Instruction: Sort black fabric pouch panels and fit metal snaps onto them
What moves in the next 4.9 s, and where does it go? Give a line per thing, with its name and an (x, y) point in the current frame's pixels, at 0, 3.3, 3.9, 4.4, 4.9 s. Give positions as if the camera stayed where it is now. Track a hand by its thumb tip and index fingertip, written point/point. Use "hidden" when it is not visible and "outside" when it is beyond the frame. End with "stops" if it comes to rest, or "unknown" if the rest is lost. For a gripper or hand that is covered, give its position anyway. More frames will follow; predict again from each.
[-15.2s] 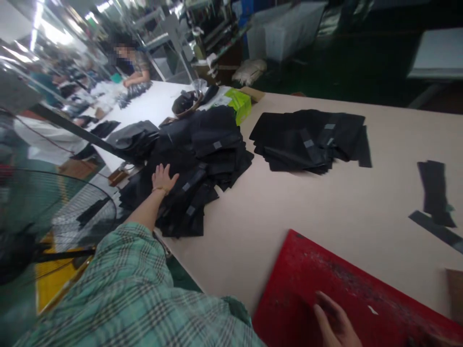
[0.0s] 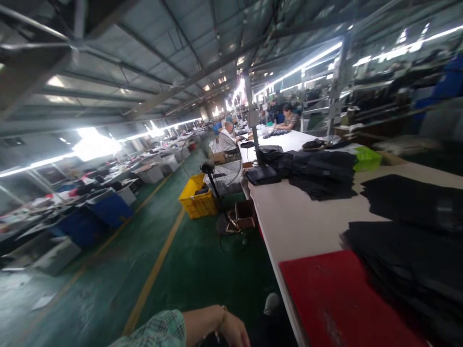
single black pouch panel: hidden hidden (376, 262) (320, 261) (325, 275)
left hand: outside outside (356, 251)/(364, 253) (328, 281)/(344, 268) (335, 280)/(341, 283)

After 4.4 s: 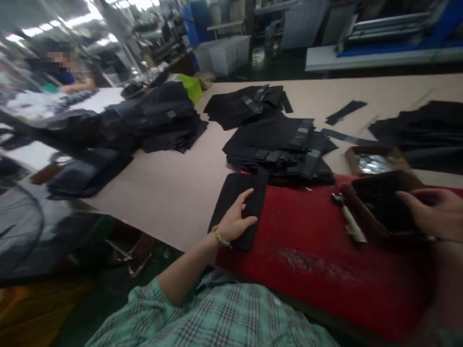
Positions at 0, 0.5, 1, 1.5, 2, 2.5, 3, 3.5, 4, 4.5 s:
single black pouch panel: (239, 207) (254, 218) (263, 224) (271, 229) (272, 230) (271, 231) (272, 232) (284, 227) (291, 230) (290, 234)
small metal snap: hidden hidden (287, 234) (289, 232) (287, 242) (287, 241) (290, 244) (293, 246) (292, 252) (291, 256)
left hand: (260, 220)/(255, 191) (266, 215)/(264, 207) (276, 229)/(276, 230) (283, 233)/(285, 230) (282, 236)/(285, 234) (283, 237)/(287, 236) (284, 249)/(285, 243) (284, 256)/(294, 251) (278, 266)/(294, 265) (280, 268)/(291, 270)
right hand: (399, 193)/(411, 196) (315, 218)/(321, 216) (287, 236)/(288, 235) (295, 241)/(288, 233) (290, 243)/(295, 242) (288, 243)/(297, 245) (288, 241)/(293, 236) (308, 254)/(298, 255) (304, 266)/(299, 269) (302, 269)/(300, 275)

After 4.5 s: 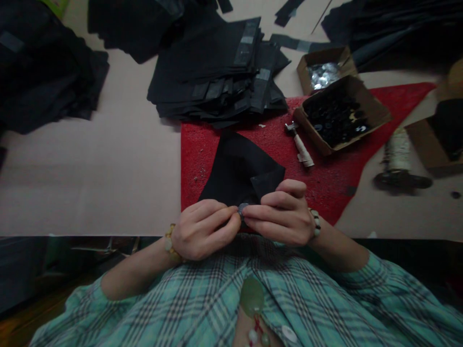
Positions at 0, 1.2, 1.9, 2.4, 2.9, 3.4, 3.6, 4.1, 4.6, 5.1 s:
single black pouch panel: (239, 185) (236, 184) (237, 190) (243, 207) (238, 222) (239, 225) (239, 226) (238, 220) (241, 218) (244, 219)
left hand: (232, 225)/(244, 222) (229, 227)/(234, 219) (231, 220)/(236, 213) (237, 199)/(233, 212) (241, 208)/(232, 221) (242, 210)/(233, 223) (243, 212)/(231, 225) (232, 208)/(222, 221) (231, 208)/(234, 214) (239, 210)/(238, 209)
right hand: (252, 220)/(252, 224) (255, 221)/(249, 226) (248, 220)/(247, 220) (243, 206)/(235, 195) (246, 210)/(246, 203) (246, 213)/(249, 207) (246, 214)/(248, 210) (242, 213)/(238, 202) (242, 212)/(236, 213) (245, 207)/(235, 190)

